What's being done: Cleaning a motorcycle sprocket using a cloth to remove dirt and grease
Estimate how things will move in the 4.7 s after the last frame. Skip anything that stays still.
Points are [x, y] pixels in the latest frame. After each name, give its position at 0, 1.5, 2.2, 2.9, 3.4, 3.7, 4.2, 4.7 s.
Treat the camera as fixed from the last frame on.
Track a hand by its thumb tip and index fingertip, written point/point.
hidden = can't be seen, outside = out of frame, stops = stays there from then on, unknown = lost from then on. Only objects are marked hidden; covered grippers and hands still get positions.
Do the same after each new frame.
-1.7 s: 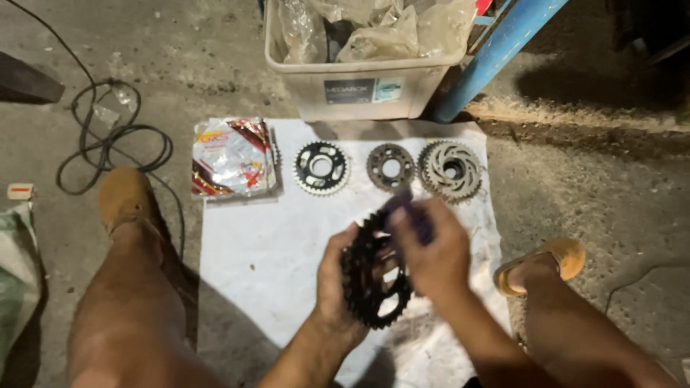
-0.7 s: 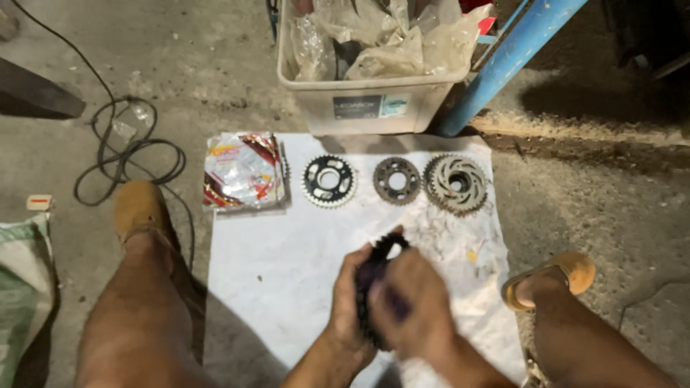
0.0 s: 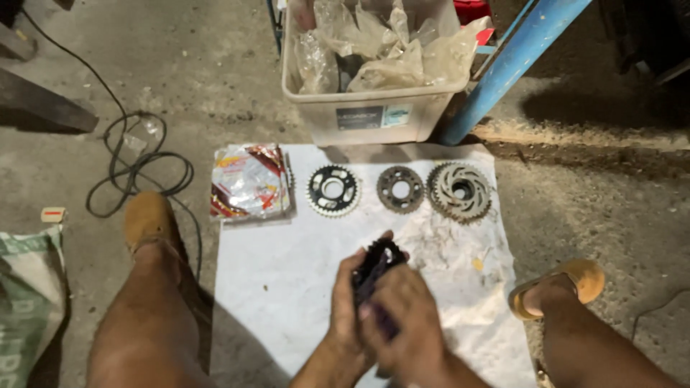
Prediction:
black motorcycle sprocket: [373, 276] [380, 293] [383, 271] [391, 257] [385, 251] [379, 286] [401, 272] [416, 261]
dark purple cloth: [379, 310] [396, 276] [405, 307] [427, 314] [431, 309] [411, 341] [442, 268] [472, 275]
left hand: [359, 257]/[394, 241] [369, 252]/[402, 244] [372, 234]/[382, 213] [362, 251]/[408, 265] [403, 273]/[397, 273] [394, 302]/[384, 316] [418, 304]/[403, 303] [428, 304]/[421, 289]
right hand: [366, 299]/[374, 299] [385, 265]/[389, 263] [381, 297]/[380, 289] [419, 281]/[419, 294] [430, 283]/[423, 275] [418, 315]/[412, 311] [476, 265]/[463, 260] [494, 273]/[469, 264]

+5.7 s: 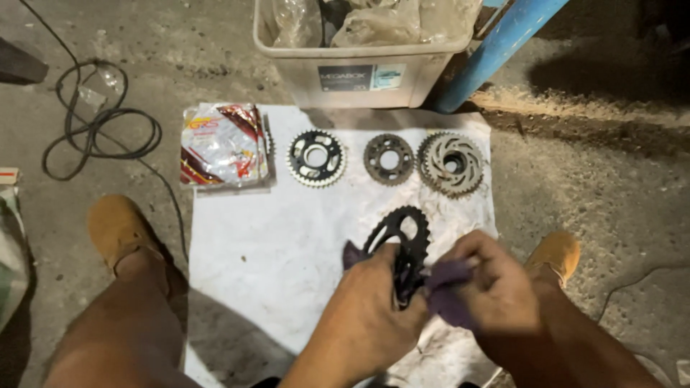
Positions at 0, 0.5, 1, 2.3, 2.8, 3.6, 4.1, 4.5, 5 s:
black motorcycle sprocket: [401, 250] [397, 248] [374, 238] [375, 264] [399, 268] [402, 272] [404, 279] [394, 276] [411, 281]
dark purple cloth: [448, 289] [462, 277] [467, 289] [432, 295] [442, 304] [450, 297] [443, 307] [453, 309] [445, 308]
left hand: [419, 300]/[405, 281] [410, 299]/[400, 277] [396, 281]/[387, 263] [403, 304]/[385, 297] [410, 312]/[398, 300] [407, 315]/[399, 298] [423, 325]/[399, 312] [419, 331]/[394, 306] [414, 318]/[409, 299]
right hand: [441, 286]/[449, 268] [501, 277]/[483, 267] [636, 317]/[609, 307] [426, 297]/[420, 283] [450, 292]/[440, 277] [464, 280]/[455, 260] [447, 306]/[439, 286] [449, 318]/[447, 306] [448, 305]/[443, 289]

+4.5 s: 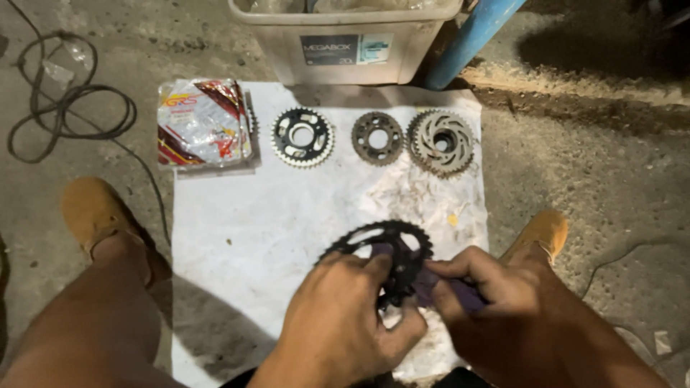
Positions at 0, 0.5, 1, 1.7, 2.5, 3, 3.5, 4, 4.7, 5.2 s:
black motorcycle sprocket: [384, 257] [401, 261] [395, 253] [384, 244] [389, 246] [369, 234] [391, 244] [393, 247] [367, 240] [400, 255]
dark purple cloth: [444, 289] [435, 287] [443, 276] [433, 280] [427, 278] [419, 269] [436, 276] [440, 287] [434, 277] [442, 295]
left hand: [409, 311]/[384, 287] [403, 298]/[399, 279] [398, 284]/[397, 282] [396, 282]/[381, 255] [392, 289]/[386, 254] [402, 284]/[380, 259] [422, 280]/[388, 258] [415, 291]/[394, 269] [409, 290]/[382, 271] [413, 292]/[392, 272]
right hand: [440, 298]/[438, 286] [439, 285]/[434, 269] [438, 273]/[436, 263] [420, 283]/[423, 273] [429, 276]/[432, 256] [424, 269]/[421, 263] [437, 281]/[436, 265] [454, 284]/[436, 268] [429, 290]/[427, 280] [454, 280]/[442, 263]

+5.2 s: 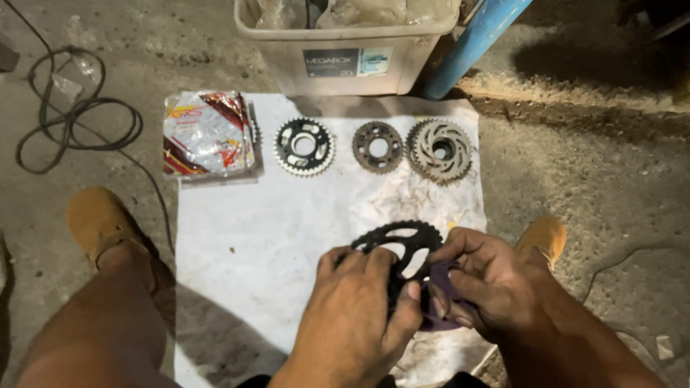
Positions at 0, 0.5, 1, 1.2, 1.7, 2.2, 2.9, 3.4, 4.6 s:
black motorcycle sprocket: [399, 257] [370, 246] [394, 255] [381, 252] [394, 251] [394, 257] [399, 263] [381, 244] [400, 260]
dark purple cloth: [440, 295] [433, 277] [437, 296] [431, 284] [430, 287] [430, 293] [431, 291] [426, 267] [424, 276]
left hand: [412, 292]/[391, 273] [406, 291]/[382, 258] [401, 290]/[389, 266] [413, 281]/[382, 270] [394, 272]/[386, 260] [387, 275]/[380, 259] [384, 284]/[390, 272] [403, 274]/[390, 258] [406, 280]/[415, 258]
right hand: [451, 281]/[439, 264] [434, 283]/[430, 270] [443, 273]/[433, 257] [432, 279]/[429, 265] [432, 267]/[429, 252] [427, 266]/[417, 254] [427, 267]/[420, 254] [421, 272]/[419, 259] [432, 267]/[421, 256]

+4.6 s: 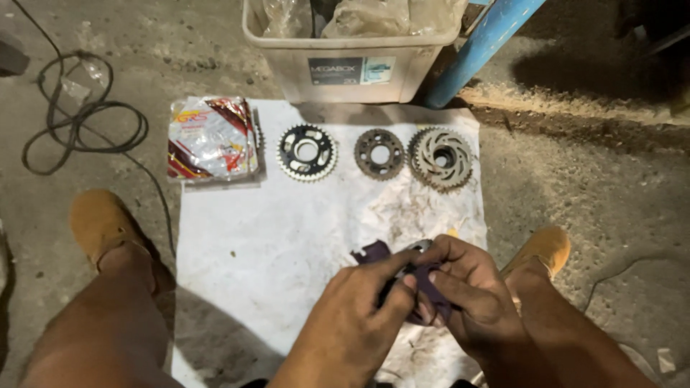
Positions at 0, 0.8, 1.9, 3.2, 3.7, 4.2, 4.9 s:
black motorcycle sprocket: [401, 269] [377, 252] [392, 254] [392, 275] [388, 264] [399, 268] [391, 259]
dark purple cloth: [425, 287] [432, 287] [436, 297] [425, 294] [423, 283] [426, 298] [435, 283]
left hand: [407, 290]/[416, 268] [415, 307]/[397, 259] [406, 299]/[399, 256] [403, 282]/[394, 277] [400, 287]/[388, 269] [395, 283]/[397, 269] [407, 286]/[401, 269]
right hand: [433, 277]/[422, 266] [429, 296]/[422, 275] [430, 280]/[417, 267] [415, 276]/[404, 266] [412, 284]/[404, 270] [422, 280]/[413, 263] [415, 278]/[414, 265]

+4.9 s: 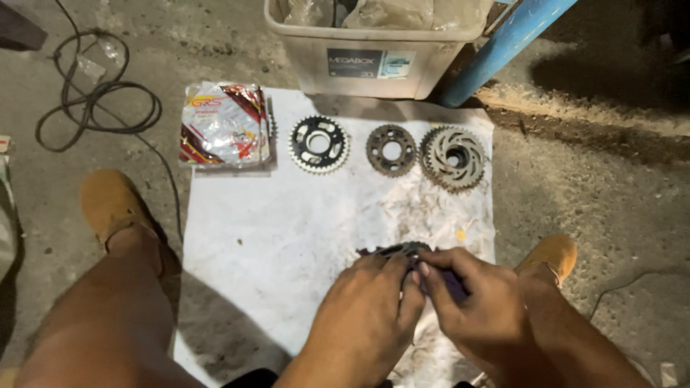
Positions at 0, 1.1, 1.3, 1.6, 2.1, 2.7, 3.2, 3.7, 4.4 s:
dark purple cloth: [444, 282] [438, 283] [438, 281] [439, 290] [441, 298] [432, 290] [432, 284] [428, 288] [429, 299]
left hand: [417, 284]/[410, 267] [413, 285]/[407, 271] [413, 286]/[408, 275] [413, 293]/[410, 284] [423, 292]/[419, 289] [415, 287]/[414, 281] [408, 287]/[403, 290] [416, 284]/[410, 283] [403, 285]/[412, 286]
right hand: [424, 277]/[423, 264] [418, 283]/[417, 265] [420, 282]/[419, 259] [439, 278]/[431, 259] [437, 276]/[427, 260] [424, 281]/[418, 264] [433, 269]/[424, 257] [424, 277]/[416, 261] [427, 269]/[416, 261]

